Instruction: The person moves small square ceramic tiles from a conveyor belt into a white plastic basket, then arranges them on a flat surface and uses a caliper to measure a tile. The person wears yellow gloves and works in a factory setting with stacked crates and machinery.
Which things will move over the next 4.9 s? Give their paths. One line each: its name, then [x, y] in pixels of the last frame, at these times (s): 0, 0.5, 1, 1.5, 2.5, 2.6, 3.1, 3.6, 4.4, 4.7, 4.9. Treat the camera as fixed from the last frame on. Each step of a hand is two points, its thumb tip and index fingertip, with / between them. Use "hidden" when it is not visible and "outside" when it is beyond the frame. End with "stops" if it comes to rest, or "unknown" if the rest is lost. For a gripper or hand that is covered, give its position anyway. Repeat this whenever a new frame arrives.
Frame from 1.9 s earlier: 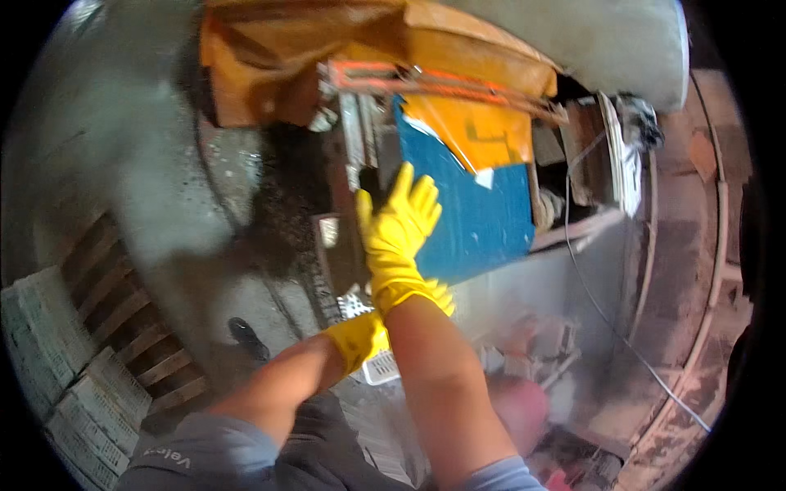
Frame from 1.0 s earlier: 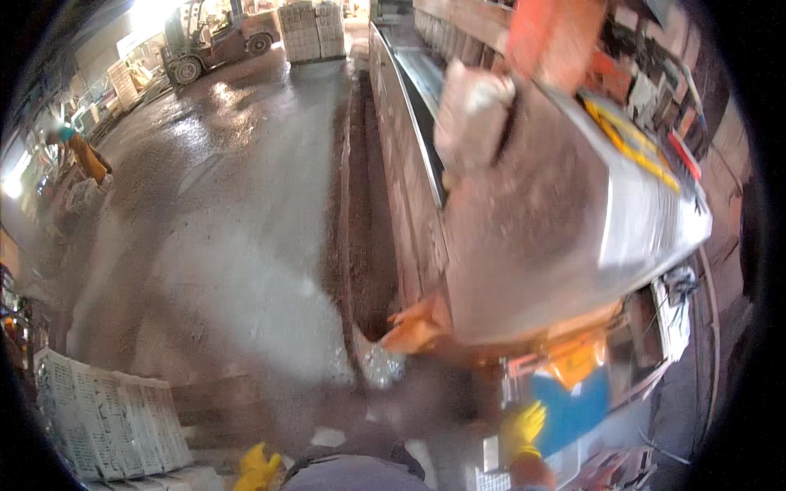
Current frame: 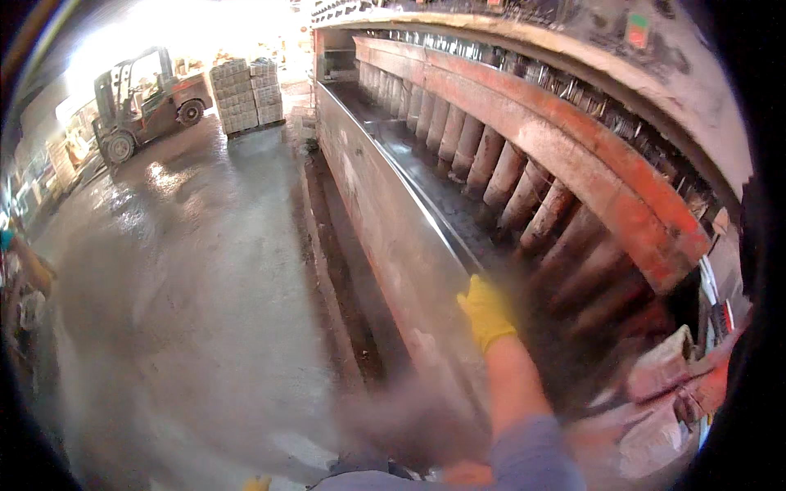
left hand: [272, 475]/[259, 470] [256, 395]/[251, 394] [237, 347]/[233, 350] [231, 250]/[231, 251] [218, 170]/[213, 175] [219, 162]/[213, 167] [256, 125]/[250, 130] [278, 105]/[277, 107] [320, 91]/[323, 91] stops
right hand: [459, 298]/[476, 274] [417, 220]/[430, 207] [386, 170]/[397, 149] [401, 159]/[412, 144] [344, 107]/[350, 116] [345, 109]/[350, 119] [344, 117]/[343, 124] [335, 107]/[337, 115] [331, 107]/[331, 113] [335, 104]/[336, 111] [339, 106]/[342, 112]

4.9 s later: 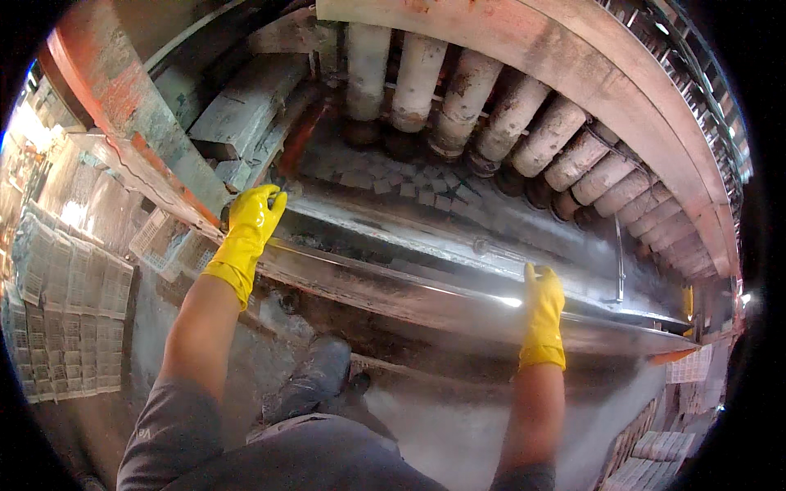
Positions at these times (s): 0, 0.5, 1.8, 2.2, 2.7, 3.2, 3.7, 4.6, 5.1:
left hand: [284, 196]/[275, 189] [281, 183]/[273, 179] [297, 137]/[288, 134] [286, 148]/[276, 146] [283, 160]/[274, 158] [293, 159]/[283, 155] [299, 164]/[290, 159] [301, 171]/[292, 166] [302, 172]/[291, 167]
right hand: [529, 264]/[538, 270] [548, 254]/[558, 259] [558, 222]/[570, 228] [552, 230]/[561, 237] [552, 241]/[560, 248] [556, 244]/[566, 250] [555, 251]/[564, 259] [548, 257]/[556, 265] [552, 258]/[560, 265]

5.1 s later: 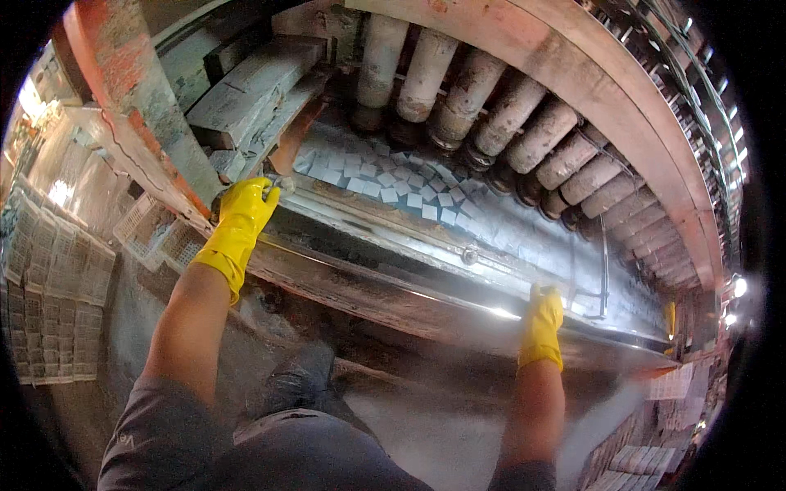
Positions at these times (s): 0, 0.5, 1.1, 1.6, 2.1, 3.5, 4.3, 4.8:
left hand: [276, 191]/[267, 186] [275, 188]/[265, 182] [275, 183]/[265, 179] [270, 176]/[260, 173] [284, 163]/[274, 158] [251, 197]/[243, 191] [260, 236]/[249, 230] [329, 244]/[327, 225]
right hand: [536, 284]/[544, 291] [536, 277]/[544, 283] [536, 269]/[543, 274] [533, 251]/[538, 262] [538, 253]/[551, 253] [528, 259]/[535, 267] [539, 300]/[542, 296] [562, 316]/[563, 327]

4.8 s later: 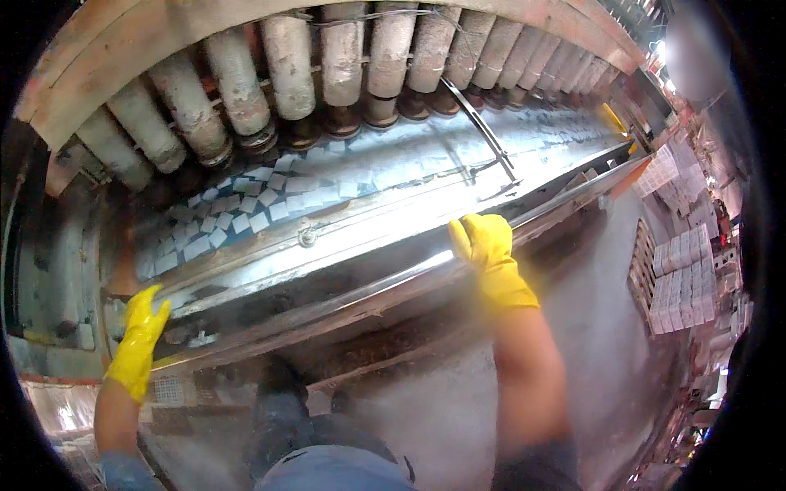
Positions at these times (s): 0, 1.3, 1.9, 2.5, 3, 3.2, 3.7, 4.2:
left hand: [168, 303]/[158, 286] [376, 212]/[370, 200] [188, 301]/[184, 272] [107, 329]/[101, 329] [100, 300]/[93, 300] [102, 298]/[96, 299] [103, 314]/[98, 313] [106, 323]/[103, 325]
right hand: [449, 222]/[463, 233] [459, 221]/[472, 219] [464, 216]/[477, 219] [358, 213]/[383, 212] [352, 181]/[379, 183] [351, 188]/[382, 183] [366, 206]/[399, 187] [373, 229]/[410, 201]

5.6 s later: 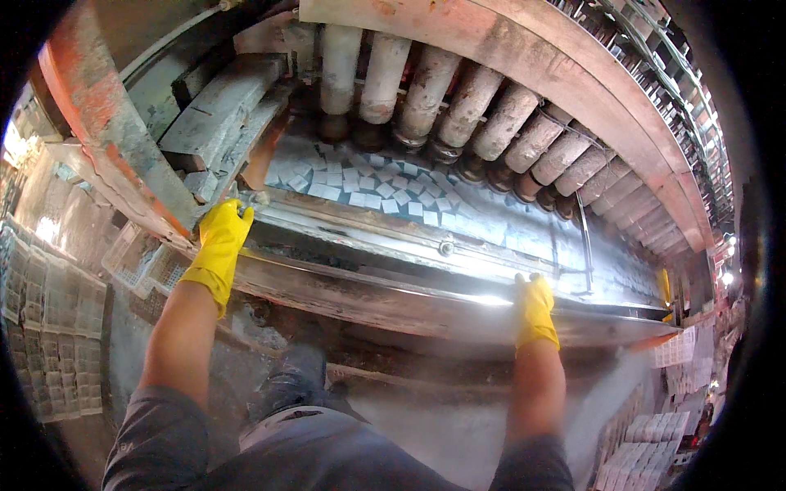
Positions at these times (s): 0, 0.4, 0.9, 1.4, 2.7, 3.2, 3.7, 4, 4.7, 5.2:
left hand: [250, 210]/[238, 207] [249, 213]/[237, 209] [247, 209]/[237, 204] [254, 195]/[242, 191] [268, 165]/[254, 167] [271, 152]/[260, 157] [268, 150]/[256, 155] [266, 154]/[253, 155] [262, 155]/[249, 157] [265, 165]/[249, 164]
right hand: [519, 275]/[534, 276] [520, 282]/[535, 283] [522, 273]/[535, 277] [525, 255]/[539, 258] [529, 228]/[541, 232] [532, 215]/[542, 220] [494, 209]/[509, 212] [467, 207]/[480, 214] [469, 208]/[482, 214] [474, 215]/[486, 221]

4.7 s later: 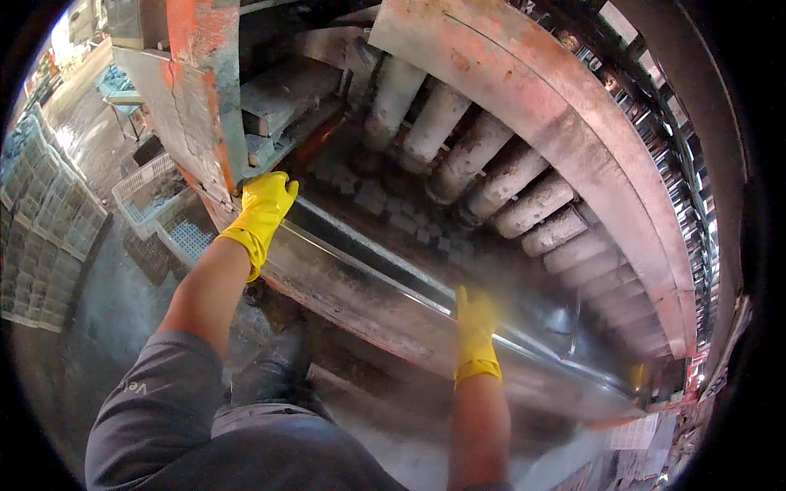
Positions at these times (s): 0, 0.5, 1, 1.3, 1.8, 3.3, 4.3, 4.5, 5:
left hand: [294, 184]/[282, 180] [294, 194]/[280, 187] [294, 224]/[282, 211] [306, 237]/[297, 221] [321, 227]/[320, 204] unknown
right hand: [458, 288]/[469, 292] [460, 295]/[471, 300] [460, 307]/[468, 312] [469, 321]/[475, 320] [464, 325]/[470, 325] [482, 287]/[487, 284] [486, 253]/[491, 258] [484, 264]/[489, 267] [481, 290]/[485, 286]

